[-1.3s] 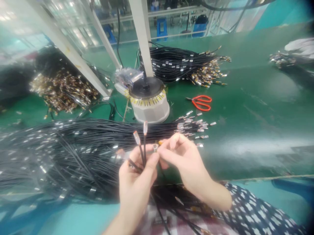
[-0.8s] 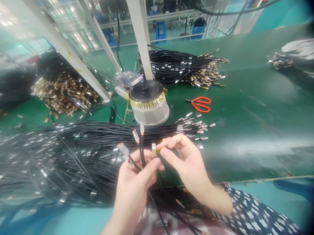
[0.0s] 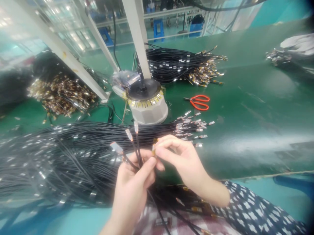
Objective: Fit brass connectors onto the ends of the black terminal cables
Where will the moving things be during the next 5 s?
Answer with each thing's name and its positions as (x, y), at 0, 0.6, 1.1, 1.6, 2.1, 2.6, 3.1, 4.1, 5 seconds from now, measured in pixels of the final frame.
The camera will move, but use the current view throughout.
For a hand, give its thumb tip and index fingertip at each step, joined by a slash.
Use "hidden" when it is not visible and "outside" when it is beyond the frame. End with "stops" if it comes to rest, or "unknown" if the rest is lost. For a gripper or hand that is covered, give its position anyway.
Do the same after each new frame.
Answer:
left hand: (155, 156)/(153, 159) (162, 160)/(157, 163) (163, 164)/(159, 163) (164, 164)/(158, 159) (151, 154)/(151, 159) (159, 162)/(153, 166) (159, 160)/(155, 164) (159, 163)/(156, 166) (152, 153)/(154, 160)
right hand: (157, 151)/(160, 156) (157, 152)/(160, 157) (162, 147)/(158, 156) (151, 160)/(156, 158) (159, 153)/(159, 160) (165, 145)/(171, 143) (158, 157)/(170, 149) (157, 156)/(167, 147) (154, 155)/(164, 145)

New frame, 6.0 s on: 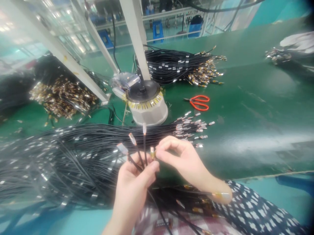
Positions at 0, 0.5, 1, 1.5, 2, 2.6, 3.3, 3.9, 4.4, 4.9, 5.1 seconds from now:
bunch of black cables with silver plugs: (142, 166) (146, 167) (144, 169) (139, 169) (141, 163) (139, 157) (138, 158) (138, 158) (141, 163) stops
small strip of amber tape: hidden hidden hidden hidden hidden hidden (163, 86) (164, 85) (157, 147) (155, 155) (155, 156)
left hand: (158, 160)/(153, 161) (160, 160)/(155, 161) (163, 167)/(159, 172) (146, 153)/(154, 158) (155, 158)/(153, 161) (155, 154)/(153, 162) (153, 154)/(152, 162) (155, 154)/(152, 160) (155, 158)/(151, 152) stops
right hand: (157, 154)/(161, 159) (156, 153)/(160, 158) (162, 161)/(162, 166) (154, 150)/(163, 152) (152, 173)/(162, 154) (161, 86)/(162, 92) (162, 89)/(166, 84) (162, 97)/(166, 89) (158, 154)/(164, 156) (155, 155)/(162, 158) (155, 155)/(161, 158)

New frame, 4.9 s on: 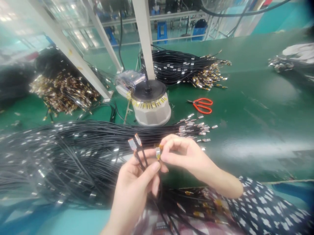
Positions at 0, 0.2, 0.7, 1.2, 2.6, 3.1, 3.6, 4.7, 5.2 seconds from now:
bunch of black cables with silver plugs: (144, 166) (144, 166) (145, 167) (146, 166) (151, 173) (148, 171) (143, 172) (145, 176) (144, 175)
small strip of amber tape: (159, 156) (159, 157) (157, 157) (156, 157) (164, 173) hidden hidden hidden hidden
left hand: (160, 161)/(156, 153) (160, 162)/(157, 154) (157, 158)/(154, 154) (162, 165)/(157, 165) (166, 175)/(163, 180) (157, 156)/(167, 163) (165, 161)/(162, 158) (166, 165)/(161, 155) (165, 162)/(162, 160)
right hand: (161, 157)/(166, 160) (160, 157)/(165, 159) (159, 157)/(164, 161) (160, 156)/(162, 160) (165, 167)/(164, 168) (157, 149)/(155, 150) (166, 145)/(165, 143) (166, 158)/(172, 152) (165, 158)/(174, 151)

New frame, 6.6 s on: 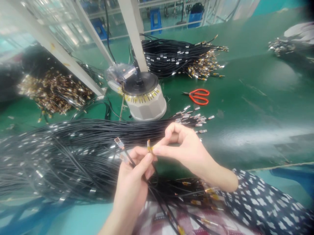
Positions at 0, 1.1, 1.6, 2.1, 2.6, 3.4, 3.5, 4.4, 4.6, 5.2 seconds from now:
bunch of black cables with silver plugs: (135, 165) (139, 163) (138, 161) (149, 164) (150, 162) (149, 162) (150, 162) (149, 165) (149, 165) (150, 168)
left hand: (153, 153)/(148, 156) (157, 152)/(157, 162) (152, 155)/(151, 168) (167, 159)/(170, 164) (167, 155)/(174, 163) (168, 157)/(163, 162) (168, 157)/(164, 160) (165, 164)/(163, 171) (163, 163)/(166, 174) (160, 171)/(161, 184)
right hand: (152, 150)/(171, 140) (153, 153)/(165, 138) (153, 145)/(161, 140) (156, 135)/(154, 137) (152, 144)/(155, 145) (160, 145)/(161, 150) (160, 147)/(162, 151) (157, 154)/(160, 159) (158, 153)/(161, 159) (156, 161)/(159, 164)

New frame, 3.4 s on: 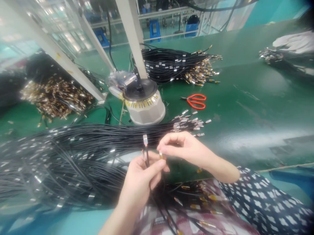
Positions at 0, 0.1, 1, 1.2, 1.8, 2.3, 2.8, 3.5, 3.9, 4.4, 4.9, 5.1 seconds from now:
bunch of black cables with silver plugs: (149, 165) (150, 165) (149, 168) (149, 168) (150, 171) (153, 165) (147, 170) (147, 173) (148, 173) (149, 173) (146, 171) (145, 171)
left hand: (167, 160)/(162, 165) (167, 160)/(163, 163) (164, 167)/(163, 174) (163, 166)/(165, 177) (160, 174)/(160, 187) (160, 159)/(169, 170) (159, 157)/(159, 159) (160, 160)/(156, 152) (161, 161)/(158, 153) (159, 160)/(157, 154) (153, 152)/(154, 157) (151, 153)/(151, 155)
right hand: (159, 149)/(161, 154) (159, 151)/(161, 155) (157, 157)/(160, 162) (157, 157)/(160, 162) (155, 164)/(158, 167) (165, 144)/(164, 148) (158, 152)/(161, 157) (160, 157)/(168, 143) (160, 157)/(167, 144) (159, 156)/(165, 146) (161, 145)/(164, 145) (159, 146)/(158, 149)

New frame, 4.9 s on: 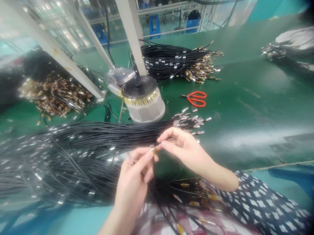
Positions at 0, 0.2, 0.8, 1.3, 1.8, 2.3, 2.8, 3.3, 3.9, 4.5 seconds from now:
bunch of black cables with silver plugs: (145, 168) (144, 168) (146, 170) (145, 169) (146, 170) (146, 170) (147, 170) (145, 169) (147, 170) (155, 184)
left hand: (153, 150)/(153, 155) (150, 151)/(151, 153) (156, 156)/(151, 150) (155, 157)/(151, 150) (157, 158)/(153, 151) (156, 157)/(152, 152) (159, 158)/(154, 155) (156, 157)/(152, 160) (157, 155)/(157, 161) (164, 186)/(164, 189)
right hand: (161, 142)/(163, 142) (158, 144)/(157, 147) (157, 154)/(160, 158) (157, 154)/(163, 157) (154, 155)/(160, 158) (156, 154)/(159, 156) (154, 153)/(159, 155) (154, 150)/(157, 153) (153, 153)/(158, 155) (163, 183)/(163, 179)

